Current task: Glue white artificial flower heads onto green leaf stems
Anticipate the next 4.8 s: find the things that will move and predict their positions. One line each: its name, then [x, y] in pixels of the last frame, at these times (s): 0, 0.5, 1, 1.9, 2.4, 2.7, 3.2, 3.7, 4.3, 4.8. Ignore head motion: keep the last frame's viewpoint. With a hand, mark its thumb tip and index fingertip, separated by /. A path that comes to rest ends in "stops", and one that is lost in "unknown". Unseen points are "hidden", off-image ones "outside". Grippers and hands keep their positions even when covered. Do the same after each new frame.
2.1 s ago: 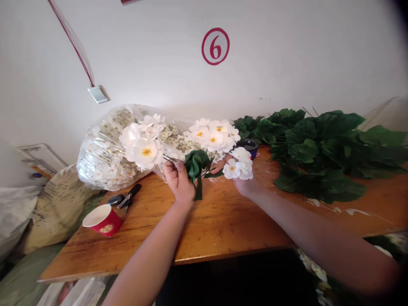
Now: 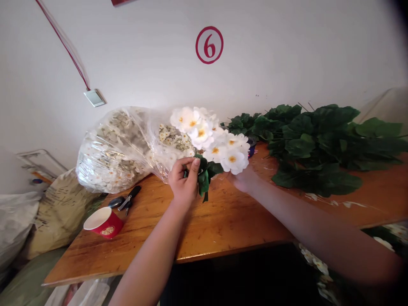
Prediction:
artificial flower bunch with green leaves and stem: [209, 151] [218, 163] [224, 158] [225, 162] [224, 163] [224, 163] [222, 164] [216, 162] [215, 168] [214, 162]
left hand: [197, 162]/[195, 161] [206, 162]/[204, 164] [199, 161]/[196, 162] [210, 175]/[197, 168] [230, 188]/[223, 192] [236, 193]/[232, 197] [213, 171]/[203, 171] [201, 160]/[204, 162] [202, 159]/[205, 168] [204, 160]/[207, 160]
right hand: [221, 155]/[221, 151] [213, 173]/[210, 158] [224, 153]/[224, 157] [226, 150]/[226, 155] [228, 150]/[230, 153] [226, 152]/[227, 153] [224, 151]/[224, 155] [214, 163]/[210, 166] [214, 163]/[217, 165] [217, 161]/[221, 157]

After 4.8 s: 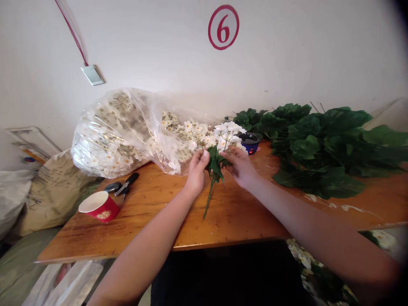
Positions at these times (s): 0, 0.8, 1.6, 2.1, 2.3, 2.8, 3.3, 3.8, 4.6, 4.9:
artificial flower bunch with green leaves and stem: [218, 155] [218, 155] [210, 157] [208, 161] [208, 160] [212, 163] [215, 161] [215, 162] stops
left hand: [209, 152]/[210, 152] [213, 156]/[208, 149] [206, 156]/[202, 153] [208, 157]/[204, 158] [204, 155]/[202, 156] [210, 156]/[207, 156] [214, 158]/[211, 156] [210, 157]/[210, 154] [210, 159]/[212, 154] [205, 152]/[213, 157]
right hand: [221, 154]/[226, 150] [224, 156]/[227, 149] [213, 162]/[224, 149] [205, 179]/[206, 168] [215, 163]/[215, 167] [218, 161]/[217, 161] [219, 159]/[217, 163] [220, 158]/[219, 164] [219, 161]/[215, 161] [219, 155]/[216, 158]

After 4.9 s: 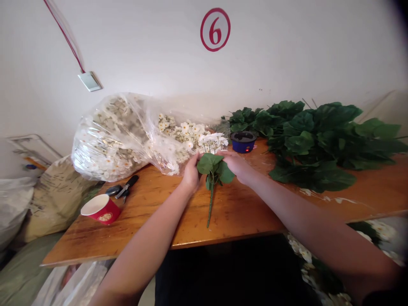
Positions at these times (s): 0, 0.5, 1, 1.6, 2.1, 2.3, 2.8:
artificial flower bunch with green leaves and stem: [213, 163] [213, 165] [213, 164] [211, 166] [207, 171] stops
left hand: [201, 152]/[209, 156] [210, 161]/[209, 162] [207, 160]/[210, 162] [207, 159]/[205, 166] [206, 168]/[203, 174] [206, 169]/[204, 174] [203, 167]/[202, 169]
right hand: [215, 154]/[212, 157] [207, 167]/[209, 163] [209, 167]/[209, 161] [211, 168]/[210, 167] [210, 182]/[209, 180] [210, 177]/[210, 175] [209, 140]/[211, 143]

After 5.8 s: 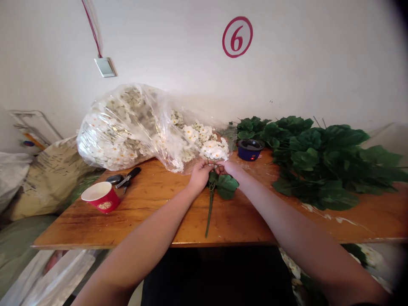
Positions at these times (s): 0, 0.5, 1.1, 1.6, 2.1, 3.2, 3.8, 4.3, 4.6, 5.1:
white artificial flower head: hidden hidden [222, 156] [234, 142] [245, 136] [249, 138] [245, 136] [230, 163] stops

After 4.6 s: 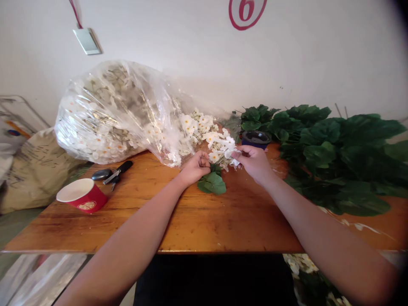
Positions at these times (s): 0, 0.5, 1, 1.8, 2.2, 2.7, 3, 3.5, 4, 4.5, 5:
left hand: [211, 171]/[208, 160] [212, 171]/[209, 160] [215, 169]/[209, 160] [215, 168]/[210, 161] [215, 168]/[210, 162] [216, 168]/[211, 162] [218, 169]/[211, 163] [219, 171]/[211, 163] [220, 171]/[212, 165] [217, 173]/[211, 168] [216, 174]/[210, 169]
right hand: [230, 153]/[231, 153] [229, 154]/[229, 155] [231, 153]/[231, 153] [231, 154]/[231, 155] [231, 155]/[232, 156] [226, 164]/[228, 161] [224, 165]/[229, 166] [227, 169]/[227, 169] [226, 167]/[229, 170] [226, 171]/[229, 174] [224, 172]/[227, 174]

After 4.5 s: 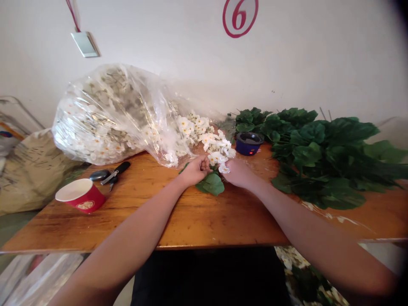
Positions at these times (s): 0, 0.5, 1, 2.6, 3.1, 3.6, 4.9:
artificial flower bunch with green leaves and stem: [214, 166] [214, 164] [214, 162] [207, 163] [205, 167] [207, 165] [209, 164]
left hand: [212, 173]/[207, 168] [212, 173]/[206, 169] [207, 167]/[209, 163] [204, 156]/[203, 158] [203, 157]/[203, 161] [205, 159]/[204, 164] [202, 157]/[204, 155]
right hand: [221, 170]/[224, 174] [219, 172]/[222, 174] [223, 168]/[225, 170] [215, 152]/[215, 153] [188, 143]/[182, 137] [192, 117]/[192, 109] unknown

